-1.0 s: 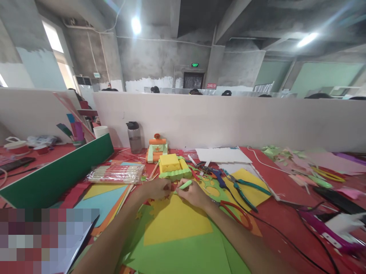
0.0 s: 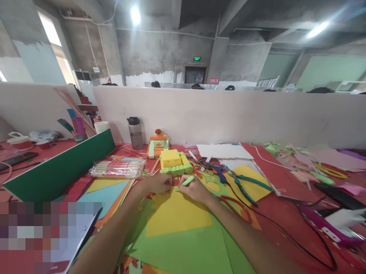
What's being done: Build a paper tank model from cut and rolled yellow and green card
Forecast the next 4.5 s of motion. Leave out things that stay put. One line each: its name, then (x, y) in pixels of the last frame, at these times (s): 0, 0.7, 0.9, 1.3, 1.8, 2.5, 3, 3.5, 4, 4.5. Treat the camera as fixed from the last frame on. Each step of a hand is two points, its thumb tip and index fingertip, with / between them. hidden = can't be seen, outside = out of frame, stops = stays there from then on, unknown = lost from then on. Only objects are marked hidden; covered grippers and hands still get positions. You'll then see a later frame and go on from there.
light green pen: (187, 181) (185, 182) (184, 183) (187, 182) (188, 181) (197, 170) (192, 170) (188, 175) (180, 172) (179, 175)
left hand: (168, 188)/(169, 188) (168, 187)/(170, 188) (168, 188)/(169, 188) (167, 188)/(169, 188) (167, 188)/(169, 188) (170, 184)/(170, 184) (176, 182)/(176, 177) (179, 180)/(179, 177) (178, 174)/(180, 175) (181, 174)/(180, 178)
right hand: (180, 187)/(182, 188) (176, 186)/(179, 188) (175, 187)/(177, 189) (180, 188)/(182, 190) (181, 188)/(183, 190) (186, 170)/(188, 173) (185, 169)/(187, 172) (182, 176)/(181, 176) (185, 169)/(187, 174) (183, 174)/(184, 177)

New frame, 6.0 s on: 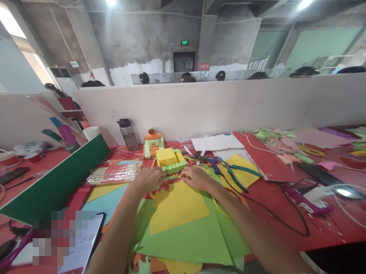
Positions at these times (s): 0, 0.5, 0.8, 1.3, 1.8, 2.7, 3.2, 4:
yellow card sheet: (178, 208) (178, 208) (178, 208) (178, 208) (181, 198) (175, 177) (176, 178) (184, 155)
scissors with yellow and red handles: (222, 199) (222, 199) (222, 199) (222, 199) (222, 199) (222, 199) (215, 193) (216, 192)
right hand: (182, 179)/(181, 179) (182, 199)/(181, 183) (181, 200)/(182, 185) (182, 189)/(181, 185) (182, 172)/(182, 173) (200, 168)/(201, 173) (217, 198)/(214, 187) (225, 198)/(217, 189)

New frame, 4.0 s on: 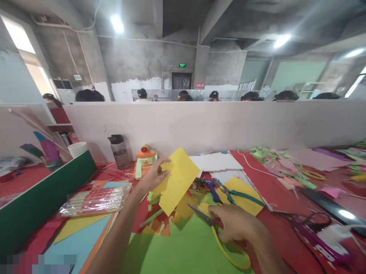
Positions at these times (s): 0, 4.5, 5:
yellow card sheet: (178, 178) (176, 153) (176, 153)
scissors with yellow and red handles: (214, 225) (197, 190) (197, 190)
left hand: (169, 171)/(171, 163) (187, 168)/(181, 156) (187, 168)/(181, 156)
right hand: (226, 235)/(216, 223) (187, 187)/(186, 182) (188, 188)/(186, 184)

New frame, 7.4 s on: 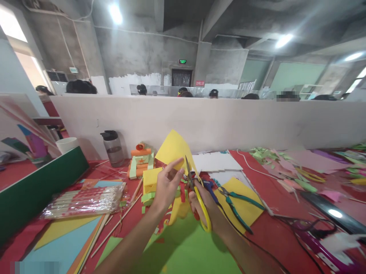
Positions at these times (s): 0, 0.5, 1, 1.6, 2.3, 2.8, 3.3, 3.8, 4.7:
yellow card sheet: (176, 151) (180, 152) (167, 161) (171, 158) (172, 158) (172, 158) (174, 158) (175, 155) (180, 162)
left hand: (185, 168)/(182, 159) (175, 161)/(173, 154) (166, 164)/(163, 149) (173, 171)/(174, 159) (172, 171)/(173, 159) (172, 172)/(175, 160) (172, 171)/(175, 159) (162, 155)/(158, 146) (170, 157)/(169, 153)
right hand: (187, 190)/(184, 182) (193, 185)/(188, 187) (189, 190)/(188, 191) (199, 185)/(196, 196) (194, 185)/(191, 190) (193, 187)/(193, 193) (192, 187)/(192, 193) (188, 189)/(184, 190) (183, 196)/(181, 195)

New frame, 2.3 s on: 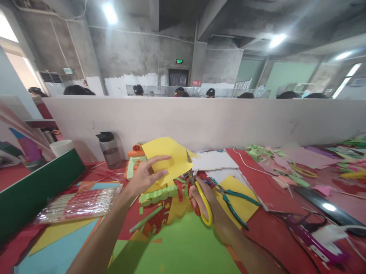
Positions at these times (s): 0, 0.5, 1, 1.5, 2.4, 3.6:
yellow card sheet: (168, 158) (168, 158) (170, 158) (171, 155) (176, 162) (176, 152)
scissors with yellow and red handles: (196, 187) (196, 187) (196, 187) (191, 190) (187, 194) (190, 191)
left hand: (169, 171)/(170, 159) (168, 172)/(172, 160) (169, 171)/(171, 159) (159, 155)/(154, 146) (166, 157)/(165, 153) (174, 163)/(174, 158)
right hand: (190, 184)/(188, 189) (190, 186)/(190, 192) (188, 186)/(189, 192) (185, 188)/(181, 189) (180, 196)/(178, 195) (186, 192)/(180, 189)

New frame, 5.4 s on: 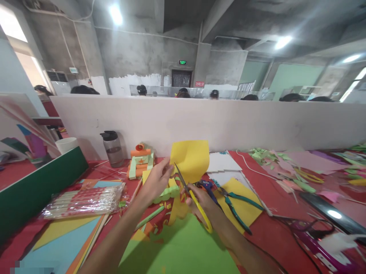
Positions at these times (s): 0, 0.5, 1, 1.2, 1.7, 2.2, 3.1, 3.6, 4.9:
left hand: (177, 166)/(180, 163) (174, 164)/(178, 167) (174, 166)/(179, 160) (173, 167)/(177, 163) (173, 167)/(176, 164) (175, 167)/(177, 165) (173, 169)/(175, 169) (175, 170)/(177, 165) (175, 171)/(178, 164)

